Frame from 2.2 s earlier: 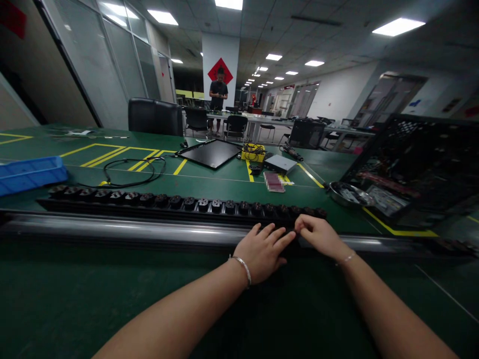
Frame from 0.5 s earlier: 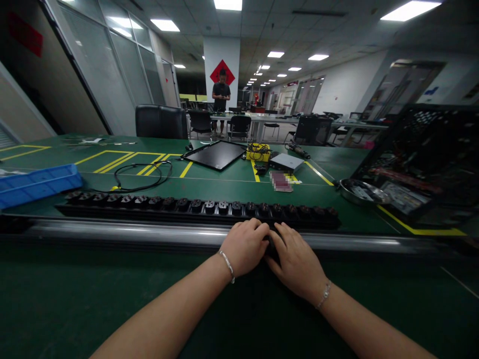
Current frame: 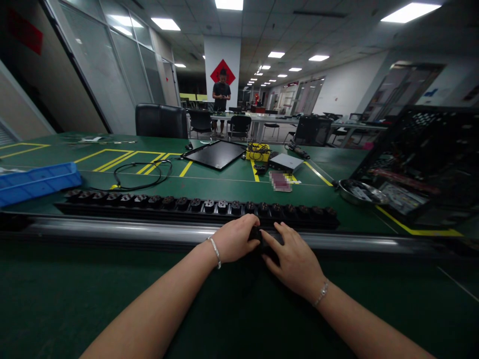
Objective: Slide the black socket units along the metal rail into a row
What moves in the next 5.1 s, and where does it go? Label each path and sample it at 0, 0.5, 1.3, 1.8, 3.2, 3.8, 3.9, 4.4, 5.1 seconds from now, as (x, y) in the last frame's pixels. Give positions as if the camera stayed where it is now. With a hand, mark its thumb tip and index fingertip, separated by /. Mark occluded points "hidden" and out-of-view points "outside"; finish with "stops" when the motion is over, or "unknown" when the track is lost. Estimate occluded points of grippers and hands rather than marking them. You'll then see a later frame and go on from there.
black socket unit: (255, 234) (246, 234) (239, 233) (240, 234) (228, 231) (212, 231) (208, 231) stops
left hand: (255, 242)/(259, 228) (246, 242)/(250, 229) (239, 241)/(242, 228) (238, 240)/(242, 230) (224, 237)/(229, 230) (206, 235)/(213, 229) (202, 236)/(209, 228) (201, 237)/(208, 228) (213, 242)/(217, 222)

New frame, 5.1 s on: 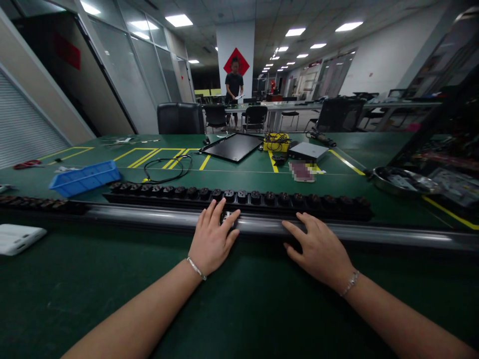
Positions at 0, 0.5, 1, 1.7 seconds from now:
black socket unit: (227, 217) (223, 217) (218, 217) (195, 217)
left hand: (235, 229)/(238, 210) (235, 237)/(236, 217) (226, 237)/(227, 217) (204, 235)/(205, 214)

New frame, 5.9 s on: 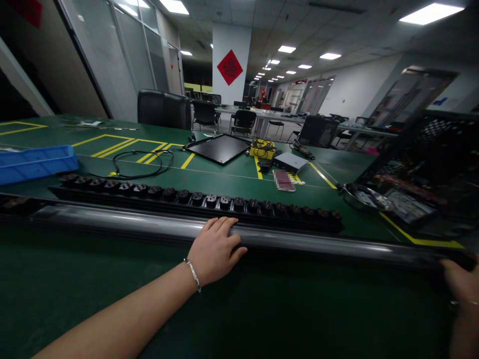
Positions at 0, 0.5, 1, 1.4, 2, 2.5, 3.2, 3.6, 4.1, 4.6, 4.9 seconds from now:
black socket unit: hidden (456, 257) (433, 250) (419, 248) (400, 245) (381, 243) (363, 242) (341, 238) (300, 237) (238, 238) (238, 238)
left hand: (245, 248)/(237, 243) (245, 248)/(244, 224) stops

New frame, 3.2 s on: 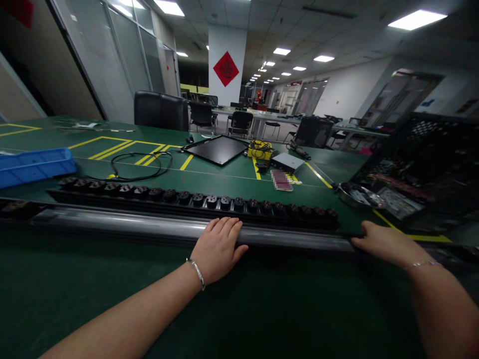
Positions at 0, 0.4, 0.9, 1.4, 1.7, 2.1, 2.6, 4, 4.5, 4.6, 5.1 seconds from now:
black socket unit: (358, 237) (337, 234) (298, 235) (240, 236) (240, 237) (238, 236) (208, 230) hidden hidden (51, 212) hidden
right hand: (355, 236)/(363, 237) (334, 236)/(341, 235) (293, 233)/(302, 235) (253, 262)/(243, 233) (255, 260)/(244, 235) (254, 259)/(245, 234) (256, 258)/(240, 237) (255, 257)/(240, 237) (255, 258)/(240, 237) (256, 258)/(240, 237) (366, 214)/(357, 211)

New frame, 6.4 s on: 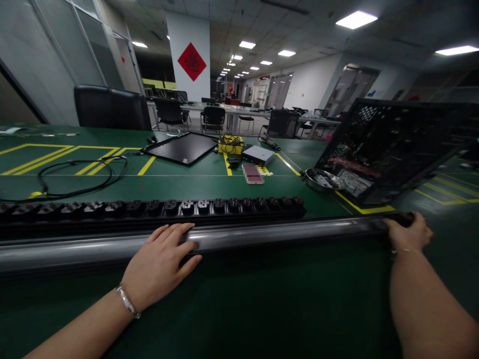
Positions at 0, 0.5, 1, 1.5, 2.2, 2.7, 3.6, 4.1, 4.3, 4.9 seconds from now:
black socket unit: (400, 219) (394, 220) (373, 217) (343, 222) (306, 225) (283, 229) (265, 230) (252, 230) (231, 234) (201, 240)
left hand: (199, 257)/(193, 251) (199, 254)/(198, 224) (200, 254)/(197, 227) (200, 252)/(198, 228) (200, 252)/(198, 227) (200, 252)/(198, 227) (200, 252)/(198, 226) (200, 256)/(196, 224) (199, 258)/(199, 222) (198, 258)/(205, 232)
right hand: (386, 216)/(414, 216) (387, 216)/(392, 218) (368, 217)/(372, 214) (344, 219)/(345, 220) (302, 224)/(306, 223) (280, 226)/(287, 225) (261, 228)/(268, 227) (246, 229)/(252, 228) (228, 239)/(230, 224) (259, 251)/(256, 245)

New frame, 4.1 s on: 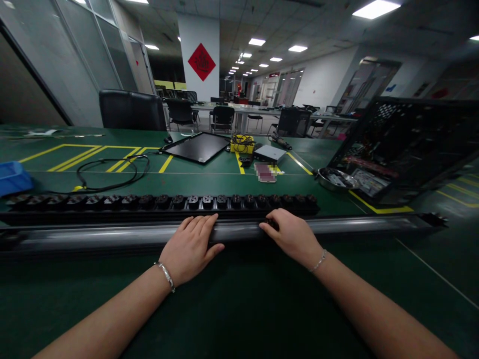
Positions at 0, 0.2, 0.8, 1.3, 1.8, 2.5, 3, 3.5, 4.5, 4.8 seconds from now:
black socket unit: (269, 224) (250, 226) (223, 231) (223, 232) (201, 233) (155, 233) hidden hidden hidden hidden
left hand: (223, 245)/(217, 217) (222, 246)/(221, 215) (221, 246)/(226, 224) (224, 243)/(226, 226) (202, 233)/(206, 228) (145, 226)/(160, 222) unknown
right hand: (264, 223)/(269, 222) (247, 230)/(248, 218) (275, 243)/(272, 238) (291, 241)/(288, 241) (274, 248)/(272, 248) (274, 249)/(272, 248) (274, 248)/(272, 249) (273, 249)/(271, 249) (392, 206)/(411, 203) (401, 221)/(405, 216)

